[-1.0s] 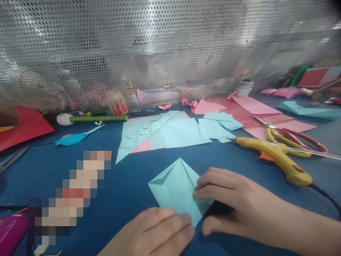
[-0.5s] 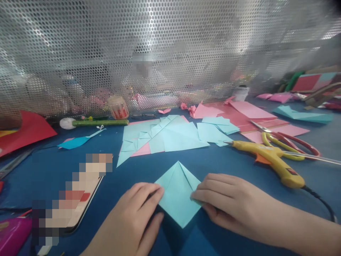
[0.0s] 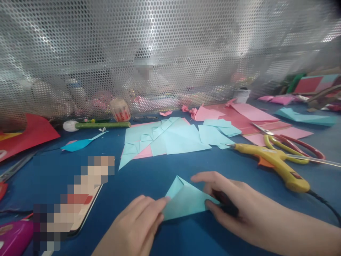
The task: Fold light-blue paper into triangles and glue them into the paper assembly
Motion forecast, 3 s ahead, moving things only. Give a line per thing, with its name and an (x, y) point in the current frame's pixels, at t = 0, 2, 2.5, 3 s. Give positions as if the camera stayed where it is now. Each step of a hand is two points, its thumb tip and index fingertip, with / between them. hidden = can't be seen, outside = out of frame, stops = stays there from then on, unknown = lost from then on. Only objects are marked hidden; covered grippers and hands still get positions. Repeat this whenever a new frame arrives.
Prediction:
left hand: (156, 211)/(170, 197) outside/(178, 212) unknown
right hand: (213, 198)/(192, 186) (204, 247)/(186, 214) (240, 252)/(214, 214) (227, 217)/(203, 208)

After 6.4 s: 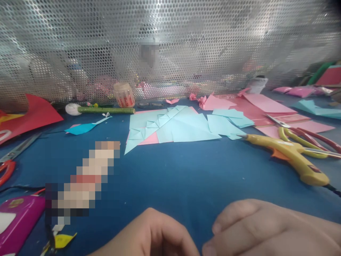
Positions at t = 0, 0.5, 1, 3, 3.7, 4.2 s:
light-blue folded paper: hidden hidden (184, 224) (180, 210) stops

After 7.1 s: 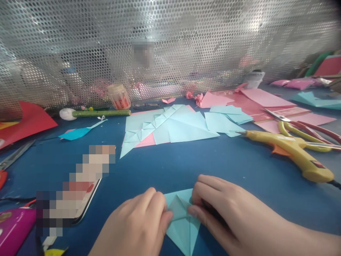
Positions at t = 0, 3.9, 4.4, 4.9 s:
yellow hot glue gun: (289, 146) (289, 146) (289, 142) (289, 138)
right hand: (194, 200)/(200, 218) (206, 232)/(186, 230) unknown

